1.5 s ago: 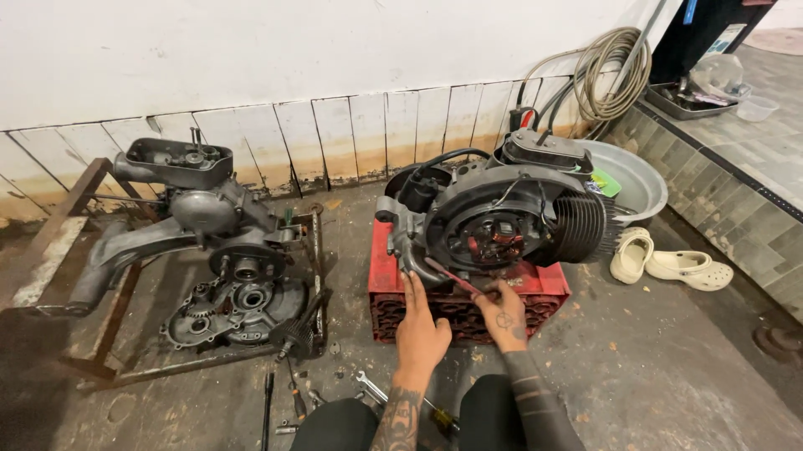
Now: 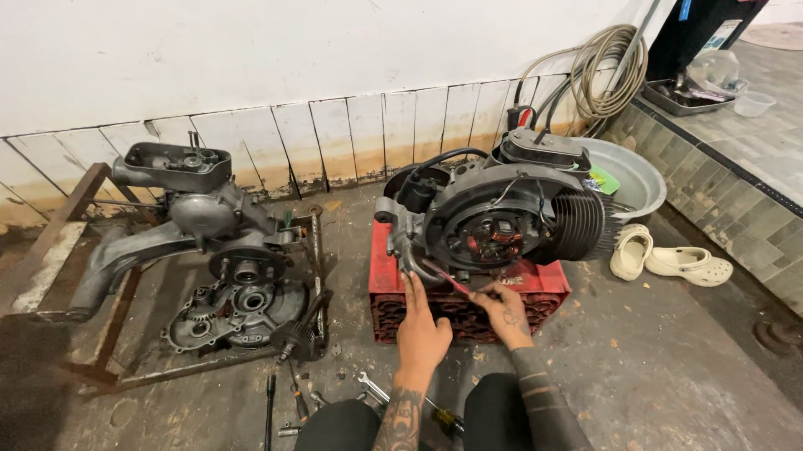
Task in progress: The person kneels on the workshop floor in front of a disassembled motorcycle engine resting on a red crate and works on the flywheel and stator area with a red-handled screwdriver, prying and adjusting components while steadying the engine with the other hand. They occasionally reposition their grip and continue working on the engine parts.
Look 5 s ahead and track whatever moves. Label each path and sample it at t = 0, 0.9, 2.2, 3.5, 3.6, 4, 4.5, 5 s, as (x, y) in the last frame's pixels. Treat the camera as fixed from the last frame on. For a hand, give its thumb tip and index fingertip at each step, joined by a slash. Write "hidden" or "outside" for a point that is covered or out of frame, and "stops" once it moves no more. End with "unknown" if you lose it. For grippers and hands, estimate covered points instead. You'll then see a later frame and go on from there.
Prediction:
red-handled tool: (450, 281) (464, 280) (460, 317) (478, 286) (463, 276) (445, 286) (442, 280) (450, 282)
left hand: (439, 323)/(410, 276) (439, 322)/(409, 274) outside/(360, 421) (423, 289)/(394, 233) (427, 288)/(400, 237) (420, 282)/(398, 251) (422, 278)/(401, 248) (418, 279)/(411, 254)
right hand: (475, 297)/(478, 299) (485, 295)/(490, 296) (482, 336)/(481, 329) (508, 312)/(503, 306) (484, 295)/(484, 297) (469, 325)/(465, 292) (468, 310)/(459, 280) (470, 313)/(467, 283)

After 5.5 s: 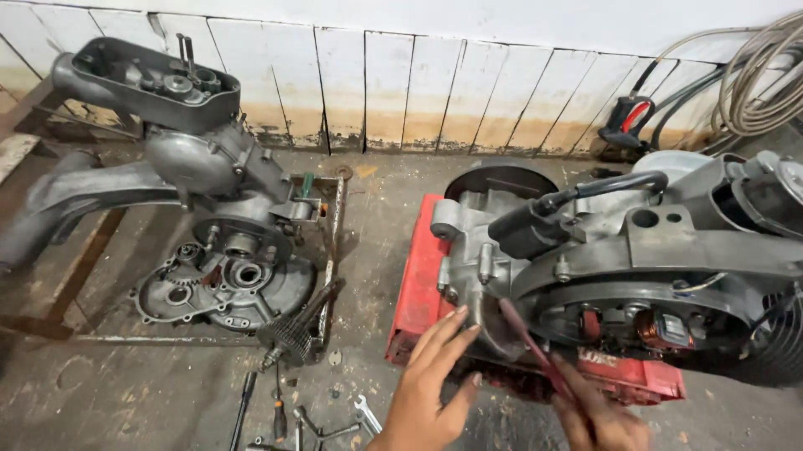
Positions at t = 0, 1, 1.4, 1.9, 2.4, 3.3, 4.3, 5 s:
red-handled tool: (537, 352) (521, 384) (532, 382) (524, 370) (525, 365) (517, 348) (601, 392) (662, 359)
left hand: (477, 382)/(480, 331) (503, 375)/(506, 294) (491, 380)/(506, 302) (485, 382)/(504, 301) (480, 379)/(506, 304) (494, 363)/(482, 315) (488, 367)/(471, 316) (563, 396)/(578, 341)
right hand: (562, 406)/(566, 366) (549, 438)/(544, 395) (557, 438)/(552, 394) (546, 422)/(547, 379) (545, 423)/(551, 378) (535, 412)/(535, 366) (610, 431)/(611, 395) (668, 418)/(682, 382)

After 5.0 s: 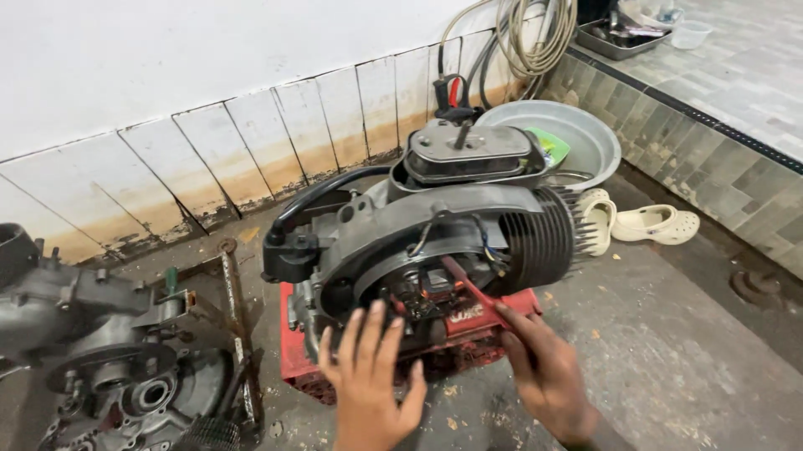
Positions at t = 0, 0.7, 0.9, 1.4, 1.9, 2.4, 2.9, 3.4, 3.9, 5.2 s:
red-handled tool: (481, 296) (484, 319) (494, 308) (472, 319) (482, 337) (460, 343) (479, 345) (457, 346) (447, 326) (489, 343)
left hand: (421, 366)/(398, 318) (435, 358)/(398, 306) (441, 368)/(392, 311) (446, 382)/(401, 323) (442, 391)/(405, 331) (431, 391)/(395, 332) (408, 391)/(375, 332) (384, 391)/(357, 342) (392, 397)/(373, 340) (405, 396)/(391, 344)
right hand: (504, 341)/(497, 308) (508, 363)/(501, 334) (511, 359)/(508, 328) (493, 360)/(492, 334) (495, 366)/(493, 340) (484, 391)/(480, 358) (510, 375)/(499, 354) (485, 382)/(479, 356) (479, 367)/(469, 334) (505, 378)/(490, 366)

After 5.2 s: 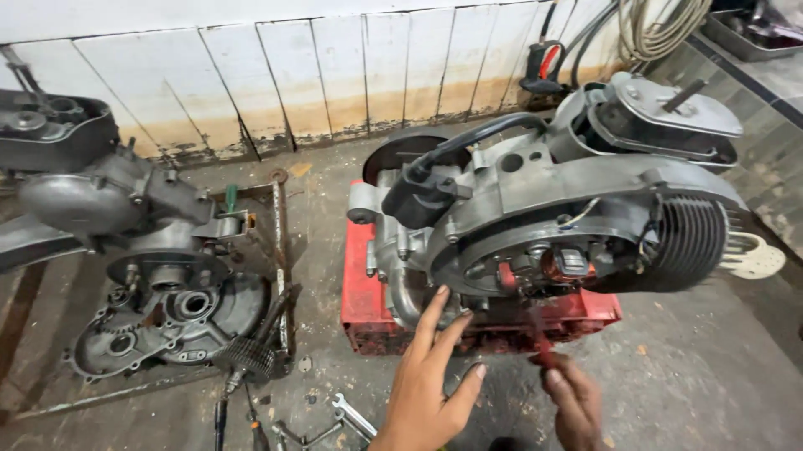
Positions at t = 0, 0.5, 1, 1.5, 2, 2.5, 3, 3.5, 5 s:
red-handled tool: (542, 341) (589, 312) (569, 313) (576, 309) (559, 320) (545, 341) (544, 340) (515, 345) (530, 344)
left hand: (478, 376)/(471, 319) (513, 376)/(493, 306) (529, 388)/(506, 310) (528, 388)/(502, 318) (512, 385)/(487, 321) (505, 388)/(474, 319) (500, 385)/(453, 310) (486, 375)/(435, 305) (475, 358)/(463, 303)
right hand: (553, 379)/(536, 363) (612, 363)/(607, 334) (606, 358)/(602, 323) (594, 360)/(580, 338) (576, 364)/(564, 331) (557, 381)/(550, 370) (550, 379)/(538, 375) (518, 372)/(503, 353) (533, 369)/(518, 366)

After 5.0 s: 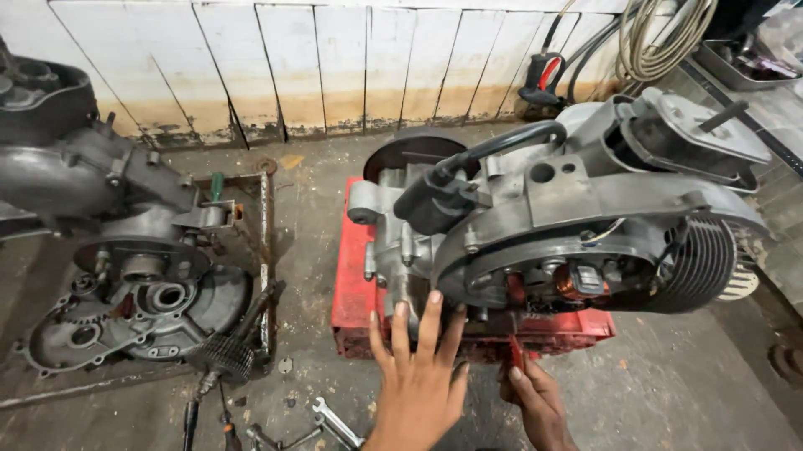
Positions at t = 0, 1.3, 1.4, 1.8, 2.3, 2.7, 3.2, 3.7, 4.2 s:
red-handled tool: (516, 348) (484, 319) (480, 315) (538, 326) (560, 343) (542, 343) (501, 350) (555, 333) (519, 349)
left hand: (469, 364)/(461, 308) (460, 362)/(457, 307) (460, 362)/(456, 307) (460, 366)/(451, 311) (486, 372)/(464, 320) (468, 381)/(471, 320) (471, 377)/(473, 319) (470, 378)/(476, 320) (474, 379)/(480, 319)
right hand: (518, 374)/(503, 370) (504, 351)/(489, 353) (507, 350)/(489, 357) (573, 364)/(557, 367) (579, 370)/(565, 374) (550, 373)/(538, 388) (515, 371)/(502, 386) (553, 350)/(547, 339) (544, 384)/(539, 374)

